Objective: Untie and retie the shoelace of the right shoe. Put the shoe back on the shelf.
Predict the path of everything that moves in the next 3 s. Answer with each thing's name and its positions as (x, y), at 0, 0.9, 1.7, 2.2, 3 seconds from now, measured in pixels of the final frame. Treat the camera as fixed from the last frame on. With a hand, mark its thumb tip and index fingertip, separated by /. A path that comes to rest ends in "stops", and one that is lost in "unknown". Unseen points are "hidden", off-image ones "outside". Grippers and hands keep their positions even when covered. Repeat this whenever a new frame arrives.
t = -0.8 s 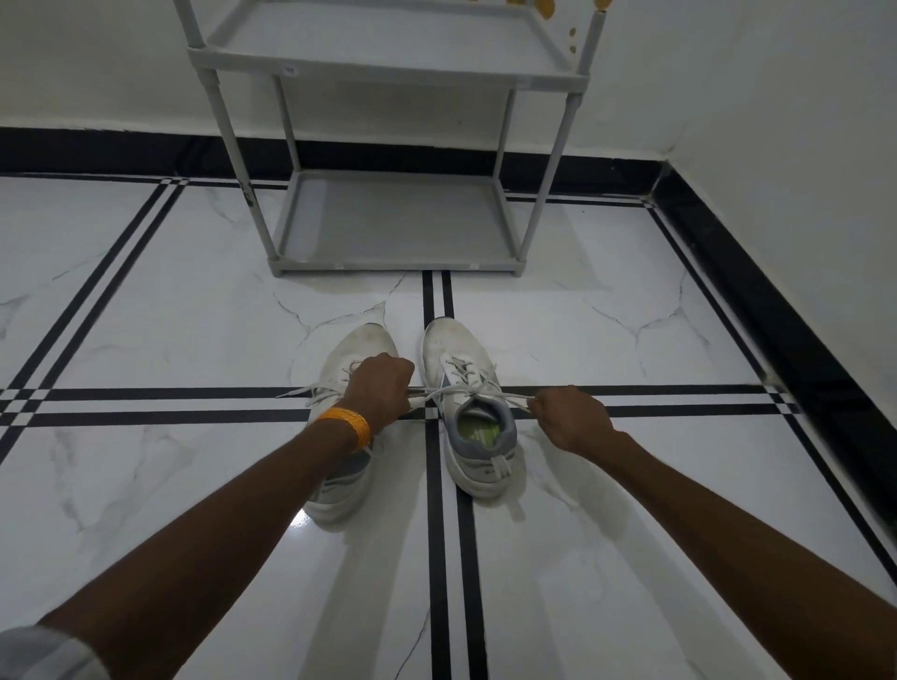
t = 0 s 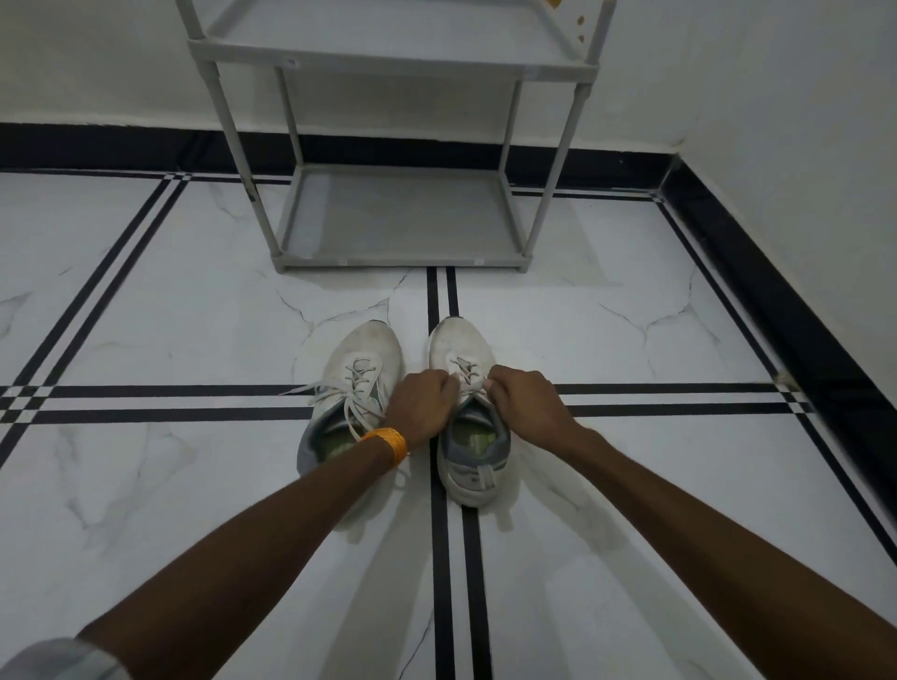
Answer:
white sneaker with grey collar: (469, 409) (466, 410) (465, 355) outside outside
white sneaker with grey collar: (348, 414) (354, 422) (394, 371) outside outside
white shoelace: (469, 384) (468, 381) (464, 331) outside outside
left hand: (458, 371)/(447, 402) (409, 367)/(392, 350) (369, 375)/(363, 354) outside outside
right hand: (490, 378)/(496, 396) (473, 404)/(496, 392) (494, 364)/(497, 327) outside outside

